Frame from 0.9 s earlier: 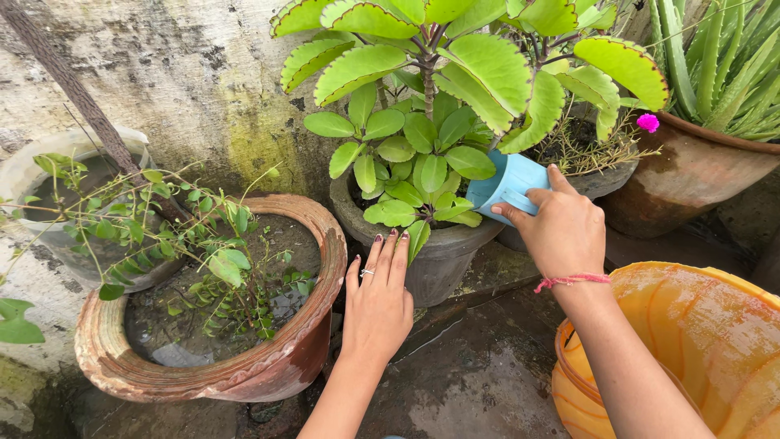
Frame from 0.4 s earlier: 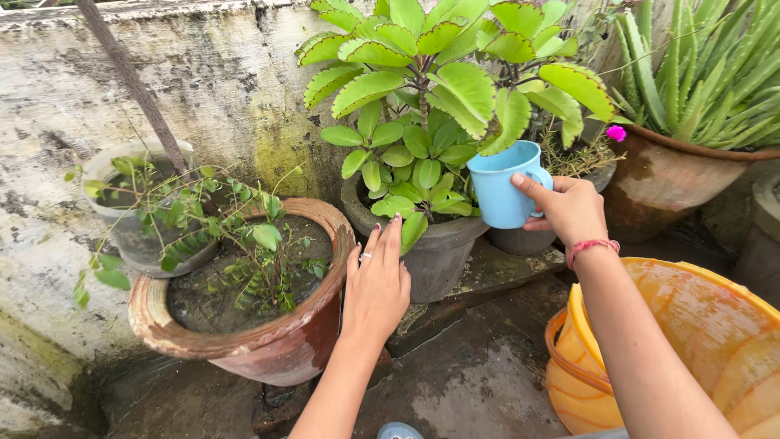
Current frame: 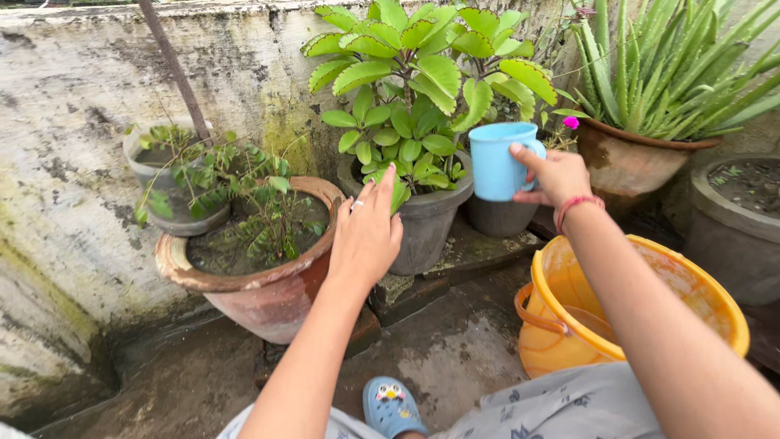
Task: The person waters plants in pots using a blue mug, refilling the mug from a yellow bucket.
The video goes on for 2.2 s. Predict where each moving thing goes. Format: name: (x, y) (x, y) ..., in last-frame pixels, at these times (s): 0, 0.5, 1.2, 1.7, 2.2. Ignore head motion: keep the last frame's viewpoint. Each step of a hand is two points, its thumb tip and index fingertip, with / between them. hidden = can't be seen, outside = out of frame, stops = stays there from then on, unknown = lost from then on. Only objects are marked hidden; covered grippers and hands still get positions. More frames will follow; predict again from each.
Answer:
blue plastic mug: (503, 161) (557, 126) (514, 142) (523, 146) (492, 144)
left hand: (397, 218)/(387, 165) (445, 202)/(438, 140) (448, 220)/(441, 178) (417, 218)/(407, 188) (408, 209)/(405, 183)
right hand: (515, 147)/(526, 170) (574, 108)/(588, 135) (527, 123)/(549, 146) (537, 121)/(564, 147) (510, 130)/(518, 146)

